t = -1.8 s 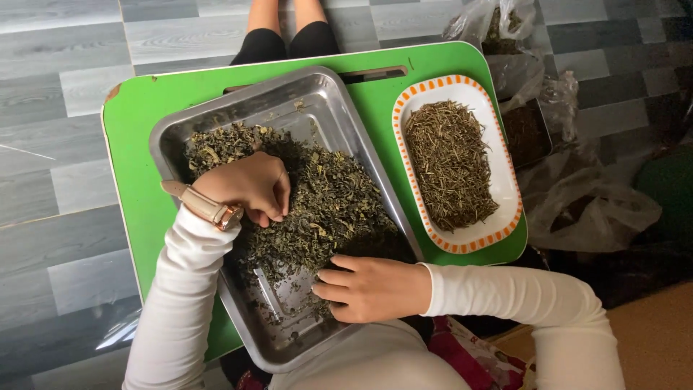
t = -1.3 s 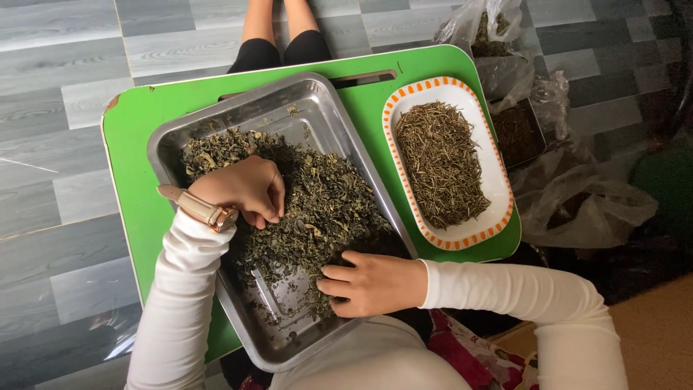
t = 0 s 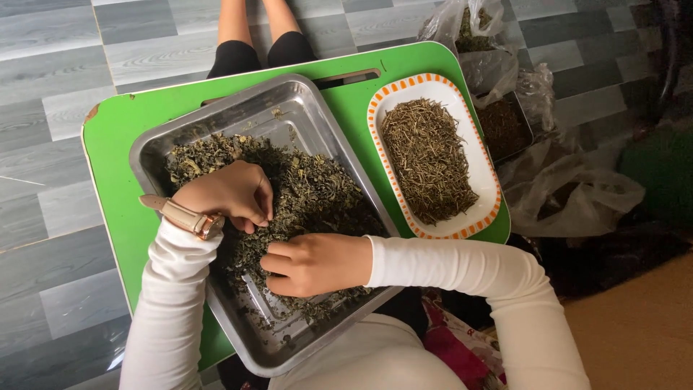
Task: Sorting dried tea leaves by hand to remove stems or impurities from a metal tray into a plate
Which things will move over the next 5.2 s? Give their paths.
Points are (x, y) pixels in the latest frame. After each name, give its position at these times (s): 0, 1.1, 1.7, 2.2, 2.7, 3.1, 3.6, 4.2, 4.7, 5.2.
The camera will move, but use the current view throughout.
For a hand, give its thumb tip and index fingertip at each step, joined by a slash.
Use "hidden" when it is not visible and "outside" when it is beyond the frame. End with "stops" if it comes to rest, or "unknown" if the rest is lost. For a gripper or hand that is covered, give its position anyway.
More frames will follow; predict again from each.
pile of dried tea leaves: (295, 211) (278, 211) (287, 217) (290, 214) (290, 214) (291, 211) (296, 215) (289, 219) (283, 224) (289, 225)
left hand: (264, 225)/(265, 223) (262, 224)/(263, 223) (264, 224)/(265, 222) (265, 223)/(266, 223) (264, 223)/(267, 220) (266, 222)/(266, 220) (264, 223)/(265, 221) (264, 225)/(269, 223) (261, 218)/(269, 209) (266, 213)/(268, 205)
right hand: (274, 267)/(282, 274) (283, 236)/(286, 241) (300, 241)/(306, 247) (310, 253)/(313, 260) (310, 257)/(317, 256) (310, 257)/(326, 255) (329, 210)/(332, 215) (349, 254)/(308, 210) (303, 237)/(284, 231) (313, 174)/(289, 169)

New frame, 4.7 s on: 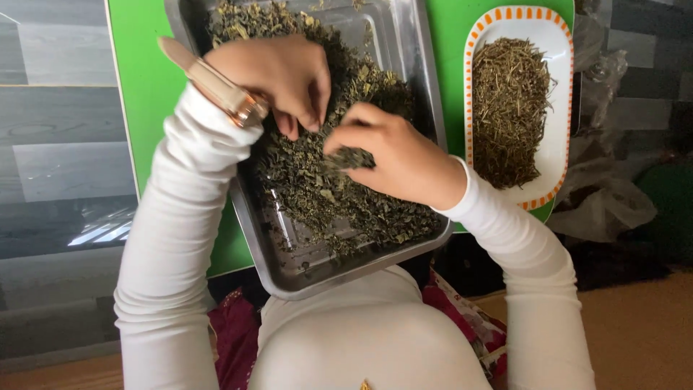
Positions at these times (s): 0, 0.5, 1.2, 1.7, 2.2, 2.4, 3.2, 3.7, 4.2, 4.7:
pile of dried tea leaves: (330, 146) (336, 149) (335, 158) (330, 157) (310, 159) (312, 166) (321, 158) (319, 163) stops
left hand: (305, 133)/(315, 126) (314, 128)/(317, 119) (308, 158)/(323, 144) (304, 151)/(317, 140) (318, 134)/(328, 127) (316, 113)/(326, 109) (307, 122)/(315, 121) stops
right hand: (349, 167)/(333, 154) (385, 97)/(360, 81) (409, 165)/(387, 135) (375, 219)/(365, 163) (337, 187)/(322, 176) (337, 176)/(319, 141) (385, 101)/(349, 83) (390, 180)/(385, 176) (399, 121)/(370, 100) (434, 197)/(405, 179)

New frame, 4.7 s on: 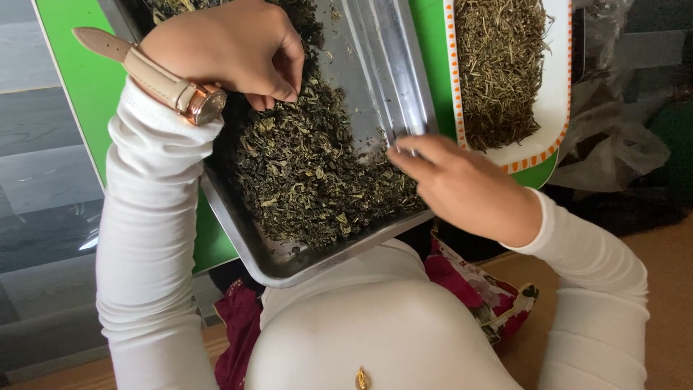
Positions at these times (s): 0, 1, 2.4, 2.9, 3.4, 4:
right hand: (428, 171)/(394, 153) (385, 202)/(358, 175) (377, 182)/(366, 166) (382, 171)/(372, 163) (370, 178)/(366, 180) (348, 191)/(343, 190)

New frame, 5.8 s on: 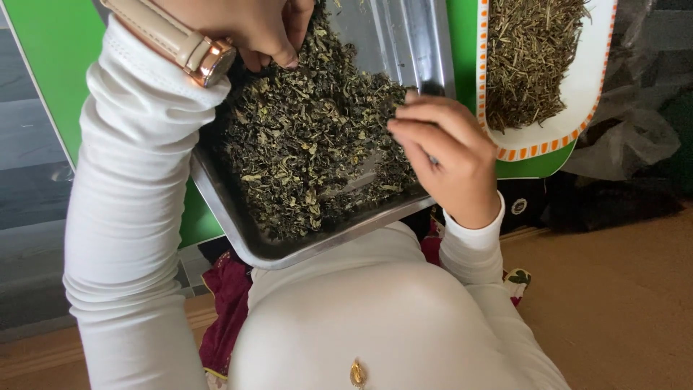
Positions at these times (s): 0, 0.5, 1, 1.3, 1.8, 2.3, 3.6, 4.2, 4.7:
pile of dried tea leaves: (305, 125) (301, 120) (292, 106) (277, 96) (295, 39) (295, 42) (308, 67) (287, 70) (271, 66)
right hand: (393, 130)/(393, 128) (400, 126)/(403, 125) (366, 147)/(370, 141) (344, 141)/(313, 115) (406, 124)/(394, 93) (379, 139)/(366, 110) (386, 125)/(376, 107) (363, 126)/(354, 116) (311, 150)/(297, 138)

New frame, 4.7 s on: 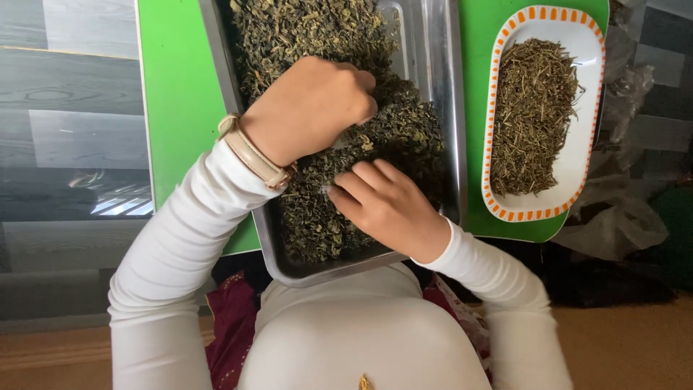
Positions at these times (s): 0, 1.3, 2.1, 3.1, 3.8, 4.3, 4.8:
pile of dried tea leaves: (341, 146) (337, 142) (338, 142) (308, 137) stops
small tea stem: hidden hidden hidden hidden (396, 195) (383, 201) (421, 177)
left hand: (348, 107)/(344, 116) (352, 92)/(351, 101) (349, 89)/(346, 96) (338, 80)/(339, 92) (387, 202)/(385, 189) (373, 196)/(368, 191) (369, 171)/(371, 168)
right hand: (344, 200)/(335, 189) (366, 184)/(366, 182) (370, 214)/(374, 211) (392, 203)/(393, 197) (399, 200)/(404, 193) (389, 206)/(390, 201) (427, 187)/(427, 182)

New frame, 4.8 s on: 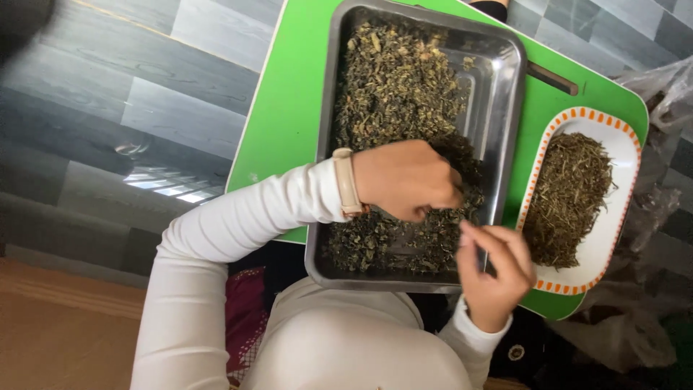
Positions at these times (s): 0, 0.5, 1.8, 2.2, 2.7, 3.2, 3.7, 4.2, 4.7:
pile of dried tea leaves: (398, 135) (398, 135) (403, 183) (409, 175) (409, 173) (405, 164) (402, 163) (413, 140) (413, 140)
small tea stem: (463, 221) (581, 251) hidden hidden hidden hidden hidden hidden hidden
left hand: (419, 202)/(422, 199) (408, 151)/(408, 158) (414, 162)/(420, 167) (413, 129)/(418, 132) (399, 173)/(409, 173) (397, 159)/(395, 156) (390, 173)/(397, 175) (412, 216)/(418, 211) (416, 222)/(425, 219)
right hand: (466, 232)/(469, 227) (574, 256)/(592, 258) (436, 235)/(453, 207) (423, 233)/(436, 204) (424, 232)/(426, 216) (419, 233)/(424, 217) (420, 230)/(426, 214) (432, 235)/(444, 229) (441, 234)/(445, 237)

